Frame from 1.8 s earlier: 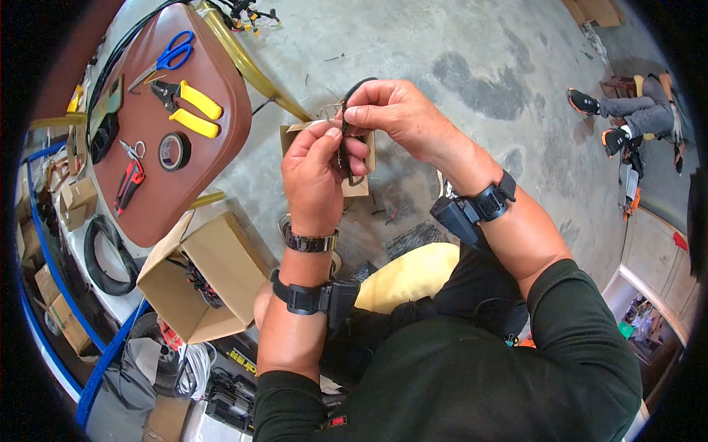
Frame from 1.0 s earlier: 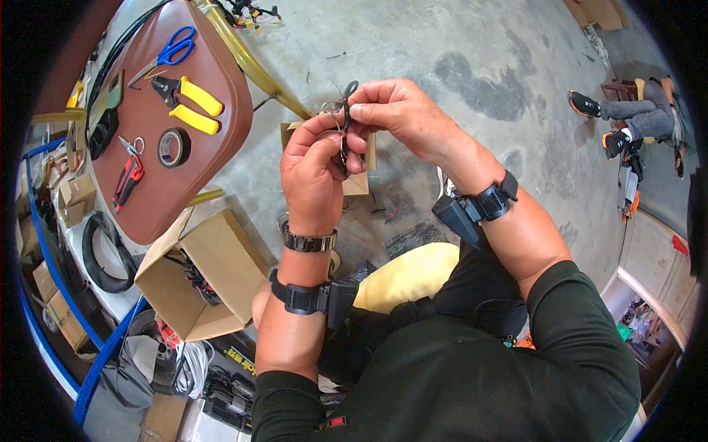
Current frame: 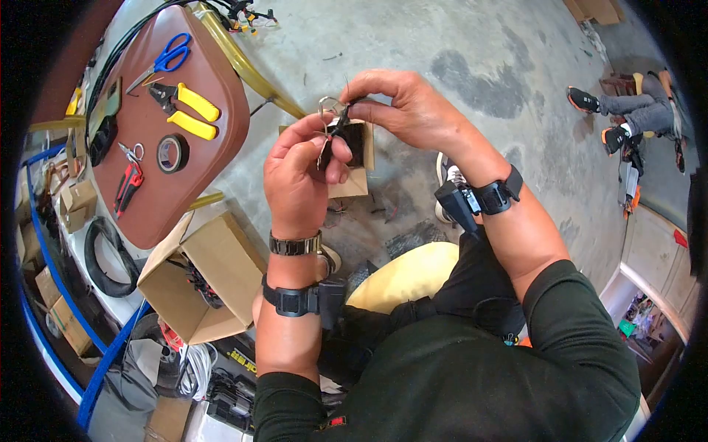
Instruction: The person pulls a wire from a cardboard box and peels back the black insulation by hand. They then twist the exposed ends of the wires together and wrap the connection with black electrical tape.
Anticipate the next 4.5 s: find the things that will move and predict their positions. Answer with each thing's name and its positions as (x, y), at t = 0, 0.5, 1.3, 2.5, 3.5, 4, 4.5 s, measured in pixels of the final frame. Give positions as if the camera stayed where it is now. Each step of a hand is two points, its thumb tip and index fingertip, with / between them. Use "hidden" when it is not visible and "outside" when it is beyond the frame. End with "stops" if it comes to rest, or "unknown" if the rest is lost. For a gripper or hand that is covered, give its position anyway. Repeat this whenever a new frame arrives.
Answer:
short black wire harness with connectors: (337, 122) (339, 123) (345, 218) (351, 217) (347, 221) (325, 194) (326, 194)
left hand: (317, 143)/(330, 115) (321, 141)/(317, 128) (324, 225)/(324, 219) (324, 227)/(322, 219) (321, 229)/(319, 227) (301, 209)/(299, 202) (313, 211)/(312, 203)
right hand: (356, 112)/(345, 100) (370, 111)/(371, 105) (370, 209)/(376, 208) (374, 204)/(378, 209) (366, 234)/(348, 204) (348, 199)/(351, 190) (344, 194)/(344, 192)

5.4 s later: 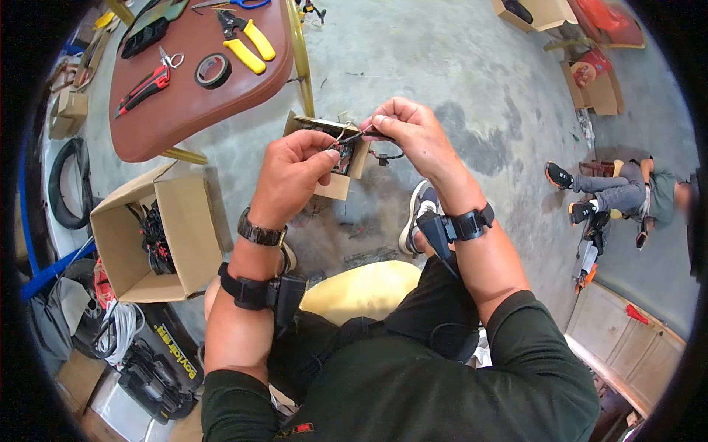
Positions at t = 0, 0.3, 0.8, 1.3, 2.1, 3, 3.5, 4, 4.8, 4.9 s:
short black wire harness with connectors: (350, 137) (342, 144) (358, 150) (353, 138) (359, 123) (367, 109) (345, 121) (352, 139) (349, 133) (349, 133)
left hand: (335, 153)/(337, 150) (327, 157)/(330, 149) (343, 162)/(344, 156) (340, 150)/(344, 140) (347, 137)/(351, 125) (357, 123)/(360, 124) (341, 114)/(350, 120) (348, 127)/(353, 125) (354, 131)/(350, 119) (354, 131)/(350, 120)
right hand: (377, 119)/(372, 120) (422, 80)/(416, 71) (607, 343)/(669, 142) (543, 132)/(537, 70) (366, 112)/(358, 124) (370, 111)/(363, 109) (348, 156)/(352, 151) (364, 161)/(355, 154) (355, 172)/(362, 155) (354, 169)/(363, 155)

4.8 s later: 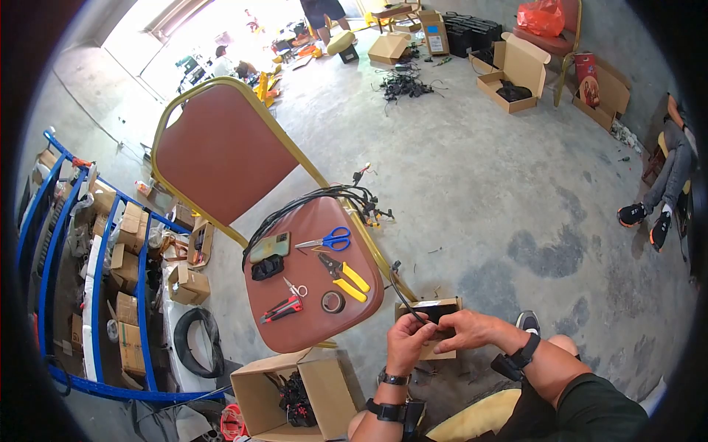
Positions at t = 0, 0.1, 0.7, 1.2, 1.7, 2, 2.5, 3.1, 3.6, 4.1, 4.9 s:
left hand: (431, 325)/(427, 317) (431, 325)/(428, 317) (434, 326)/(428, 315) (432, 329)/(426, 312) (430, 329)/(427, 308) (434, 330)/(428, 307) (434, 329)/(426, 306) (431, 328)/(426, 305) (430, 326)/(421, 300) (422, 324)/(411, 299) (419, 322)/(412, 297)
right hand: (437, 350)/(443, 334) (435, 349)/(444, 334) (439, 344)/(444, 332) (442, 335)/(442, 331) (440, 335)/(443, 331) (440, 334)/(444, 330) (441, 336)/(443, 330) (441, 332)/(443, 328) (441, 327)/(439, 323) (442, 330)/(439, 326) (441, 318)/(437, 325)

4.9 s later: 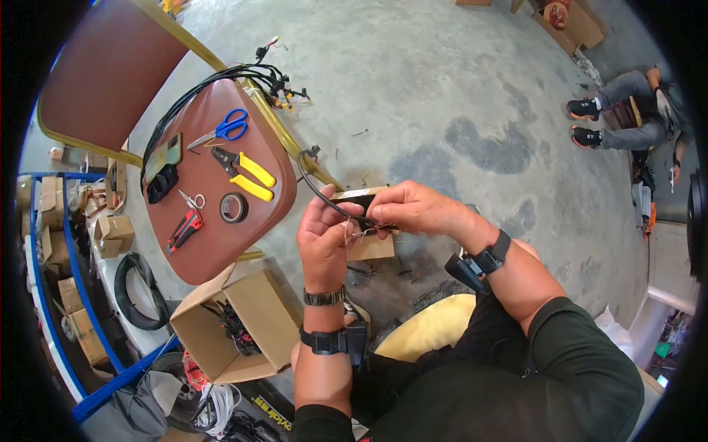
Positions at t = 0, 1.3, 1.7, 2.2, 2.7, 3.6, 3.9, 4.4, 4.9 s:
short black wire harness with connectors: (362, 222) (400, 236) (396, 248) (393, 243) (397, 228) (390, 210) (386, 216) (378, 258) (371, 248)
left hand: (345, 223)/(332, 188) (386, 249)/(383, 234) (382, 261)/(380, 245) (380, 261)/(381, 249) (390, 239)/(390, 234) (378, 218)/(381, 214) (370, 227)/(372, 222) (358, 265)/(357, 260) (353, 259)/(351, 255)
right hand: (375, 216)/(371, 225) (429, 223)/(409, 207) (420, 232)/(394, 213) (412, 233)/(388, 207) (411, 215)/(392, 202) (417, 191)/(392, 179) (410, 209)/(402, 206) (409, 259)/(404, 255) (405, 248)/(399, 240)

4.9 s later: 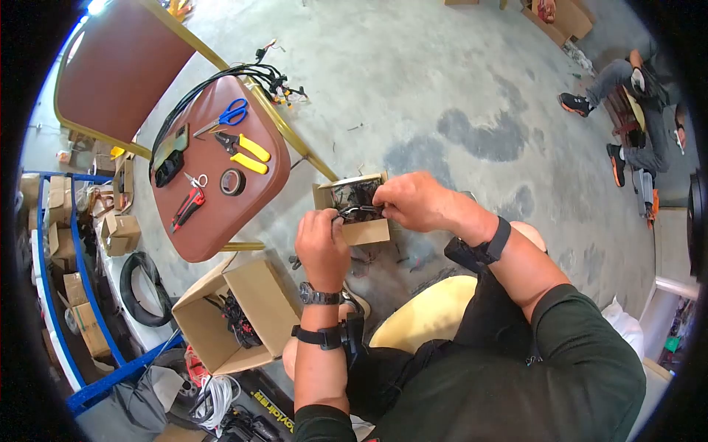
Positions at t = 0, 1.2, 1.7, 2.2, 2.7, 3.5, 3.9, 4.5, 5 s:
left hand: (339, 221)/(336, 216) (342, 221)/(335, 219) (336, 219)/(327, 220) (343, 222)/(331, 223) (338, 220)/(342, 213) (327, 216)/(327, 214) (333, 219)/(330, 218) (333, 216)/(325, 204) (344, 224)/(337, 207)
right hand: (390, 212)/(384, 206) (382, 191)/(385, 183) (376, 193)/(383, 182) (375, 194)/(379, 183) (375, 194)/(379, 184) (375, 198)/(376, 190) (376, 200)/(378, 191) (374, 209)/(371, 203) (358, 206)/(354, 206)

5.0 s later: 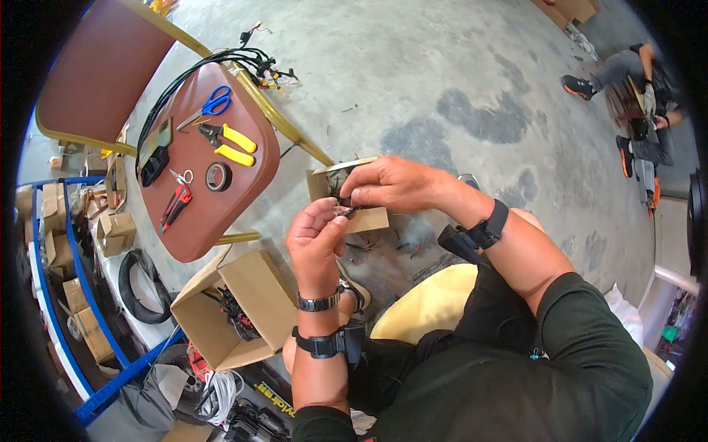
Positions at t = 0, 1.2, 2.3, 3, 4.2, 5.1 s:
short black wire harness with connectors: (346, 210) (338, 210) (338, 212) (337, 208) (344, 223) (332, 217)
left hand: (339, 219)/(331, 200) (324, 215)/(308, 197) (332, 218)/(311, 192) (330, 217)/(302, 192) (349, 227)/(320, 187) (323, 226)/(298, 191)
right hand: (354, 199)/(349, 199) (344, 197)/(351, 201) (347, 198)/(351, 204) (353, 206)/(350, 201) (359, 217)/(362, 211) (351, 219)/(347, 216)

